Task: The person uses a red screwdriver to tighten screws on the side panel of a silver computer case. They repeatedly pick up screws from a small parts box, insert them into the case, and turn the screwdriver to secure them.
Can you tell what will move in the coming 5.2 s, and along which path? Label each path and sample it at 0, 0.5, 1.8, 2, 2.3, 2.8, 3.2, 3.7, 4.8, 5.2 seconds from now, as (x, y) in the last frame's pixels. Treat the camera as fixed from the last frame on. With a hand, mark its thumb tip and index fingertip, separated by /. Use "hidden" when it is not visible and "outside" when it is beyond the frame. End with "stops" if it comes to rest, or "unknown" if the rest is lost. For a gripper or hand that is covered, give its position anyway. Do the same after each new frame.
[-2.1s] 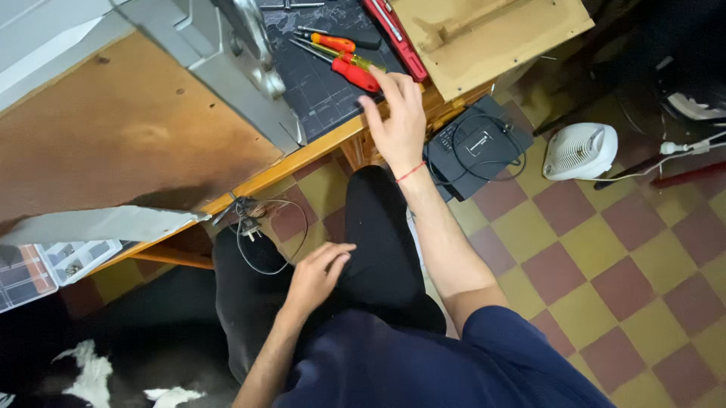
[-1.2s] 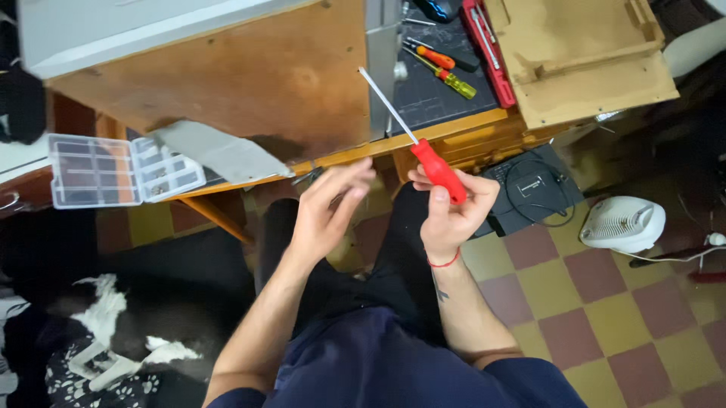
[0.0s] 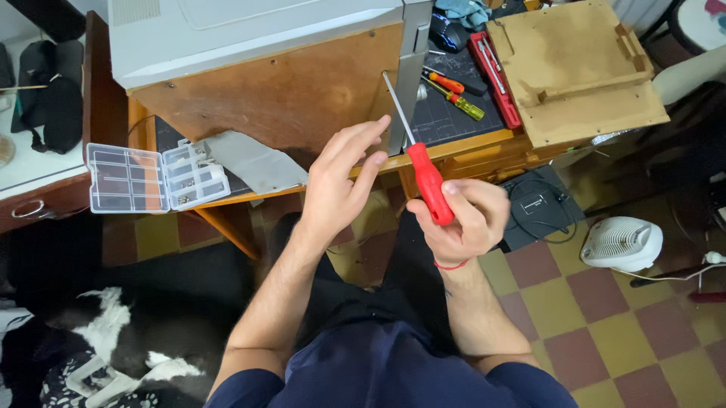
red-handled screwdriver: (419, 156) (414, 152) (403, 149) (408, 146) (413, 143) (402, 145) (403, 133) (398, 140) (406, 148) (409, 148)
left hand: (383, 152)/(388, 120) (369, 81)/(378, 38) (363, 81)/(380, 42) (376, 84)/(379, 47) (397, 85)/(381, 48) (392, 88)/(379, 45) (366, 62)/(382, 49) (367, 68)/(379, 49) (395, 128)/(413, 119) (381, 110)/(380, 109)
right hand: (411, 196)/(449, 183) (401, 197)/(438, 186) (402, 192)/(407, 204) (414, 187)/(418, 195) (426, 218)/(430, 196) (415, 223)/(403, 213) (427, 233)/(410, 204) (407, 217)/(399, 215) (387, 212)/(417, 185) (397, 190)/(417, 194)

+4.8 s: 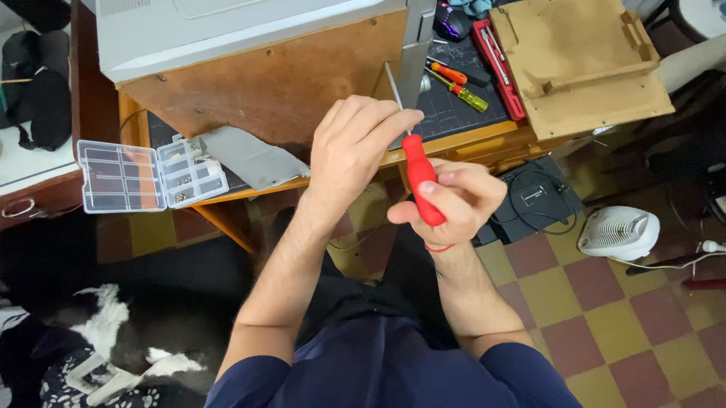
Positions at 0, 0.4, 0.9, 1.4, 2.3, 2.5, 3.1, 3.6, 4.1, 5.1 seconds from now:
left hand: (400, 125)/(419, 115) (385, 106)/(385, 104) (391, 98)/(405, 108) (395, 98)/(411, 106) (379, 97)/(404, 101) (370, 92)/(398, 89) (360, 81)/(400, 74) (357, 83)/(399, 74) (358, 83)/(401, 73) (354, 78)/(397, 69)
right hand: (393, 213)/(424, 185) (402, 188)/(423, 193) (383, 204)/(387, 209) (402, 191)/(417, 201) (401, 189)/(417, 196) (415, 190)/(423, 198) (432, 184)/(432, 196) (400, 190)/(433, 198) (414, 201)/(414, 205) (411, 186)/(424, 197)

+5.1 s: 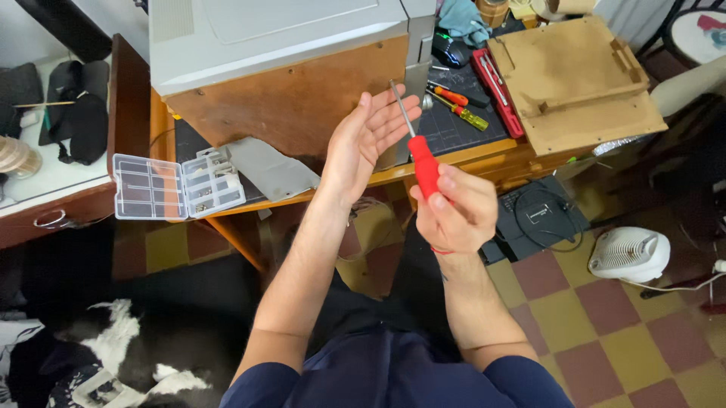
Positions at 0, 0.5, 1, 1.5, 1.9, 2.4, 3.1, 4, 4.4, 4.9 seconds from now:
left hand: (364, 94)/(402, 87) (375, 103)/(400, 89) (379, 114)/(401, 91) (378, 111)/(399, 90) (374, 104)/(400, 89) (366, 98)/(400, 90) (362, 93)/(401, 84) stops
right hand: (415, 188)/(427, 197) (406, 203)/(422, 200) (416, 190)/(418, 201) (409, 193)/(426, 194) (425, 193)/(438, 184) (412, 190)/(421, 198) (427, 186)/(435, 179) (406, 198)/(423, 190) (432, 184)/(437, 192) (415, 188)/(443, 206)

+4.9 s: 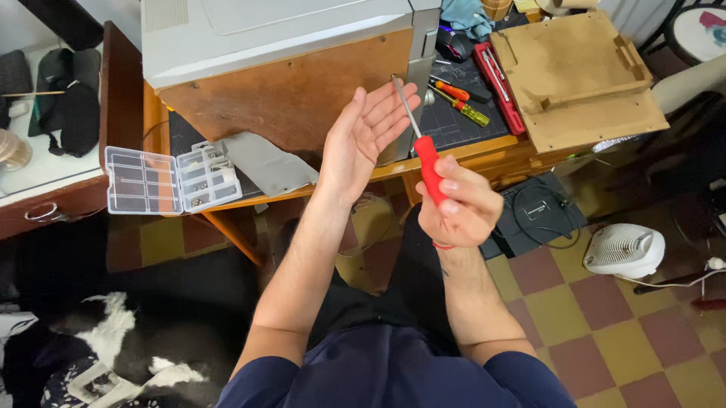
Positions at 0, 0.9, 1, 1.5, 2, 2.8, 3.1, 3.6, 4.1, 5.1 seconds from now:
red-handled screwdriver: (425, 148) (417, 157) (421, 155) (432, 149) (437, 144) (441, 145) (436, 146) (438, 145) (425, 154) (429, 154)
left hand: (359, 90)/(400, 80) (359, 92)/(399, 81) (360, 93)/(400, 82) (361, 92)/(399, 80) (362, 93)/(398, 81) (362, 92)/(398, 80) (361, 92)/(399, 80) (363, 93)/(398, 81) (362, 92)/(400, 80) (373, 89)/(402, 77)
right hand: (416, 186)/(445, 204) (396, 202)/(423, 175) (402, 194)/(444, 184) (430, 201)/(453, 190) (434, 188)/(481, 188) (442, 195)/(469, 168) (432, 192)/(460, 176) (444, 191)/(482, 190) (417, 215)/(425, 206) (453, 210)/(474, 179)

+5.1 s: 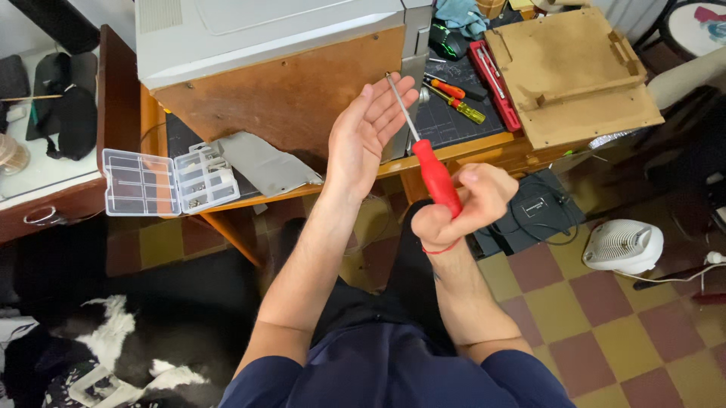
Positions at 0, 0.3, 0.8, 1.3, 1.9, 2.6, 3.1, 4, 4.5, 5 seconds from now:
red-handled screwdriver: (424, 152) (427, 148) (408, 153) (416, 152) (446, 162) (477, 155) (469, 147) (477, 145) (451, 136) (445, 116)
small metal screw: (388, 75) (388, 74) (388, 74) (389, 75) (388, 76) (388, 76) (390, 74) (389, 102) (400, 139) (409, 168)
left hand: (369, 88)/(397, 77) (370, 87)/(397, 76) (379, 85)/(403, 73) (381, 77)/(402, 72) (385, 75)/(403, 69) (382, 96)/(388, 82) (370, 73)/(388, 69) (389, 102)/(388, 104) (394, 177)/(398, 169) (405, 186)/(403, 178)
right hand: (449, 207)/(469, 176) (425, 193)/(470, 186) (409, 210)/(408, 213) (415, 196)/(424, 197) (458, 210)/(464, 221) (489, 200)/(503, 209) (479, 189)/(495, 194) (483, 181)/(504, 184) (451, 159)/(463, 163) (448, 138)/(459, 135)

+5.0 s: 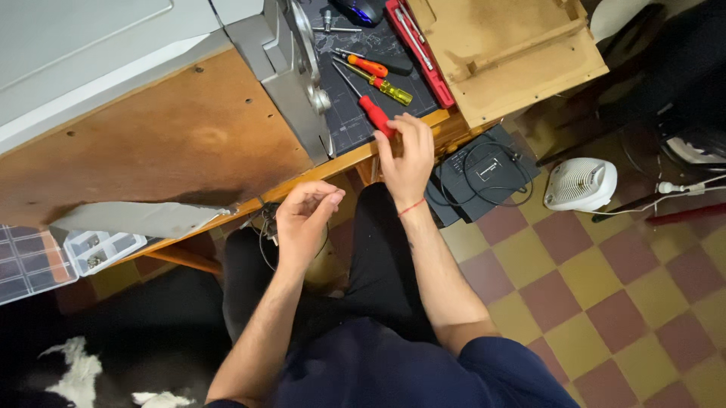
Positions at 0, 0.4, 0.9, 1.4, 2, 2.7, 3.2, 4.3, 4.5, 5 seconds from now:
red-handled screwdriver: (369, 105) (370, 113) (370, 113) (370, 113) (370, 113) (370, 113) (370, 113) (370, 113) (376, 100) (413, 138)
small metal screw: (329, 189) (344, 203) (293, 237) (233, 261) (105, 262) (77, 244) hidden hidden hidden hidden
left hand: (338, 195)/(334, 187) (345, 207)/(341, 198) (238, 257)/(241, 257) (221, 280)/(224, 276) (265, 267)/(260, 256) (248, 269)/(249, 260) (253, 271)/(254, 257) (277, 245)/(278, 244) (284, 244)/(285, 240) (274, 278)/(278, 269)
right hand: (377, 130)/(389, 126) (346, 205)/(345, 198) (293, 238)/(293, 235) (231, 265)/(234, 259) (112, 262)/(103, 261) (80, 243)/(78, 242) (119, 321)/(123, 332) (380, 122)/(394, 106) (379, 115)/(392, 108) (421, 173)/(448, 141)

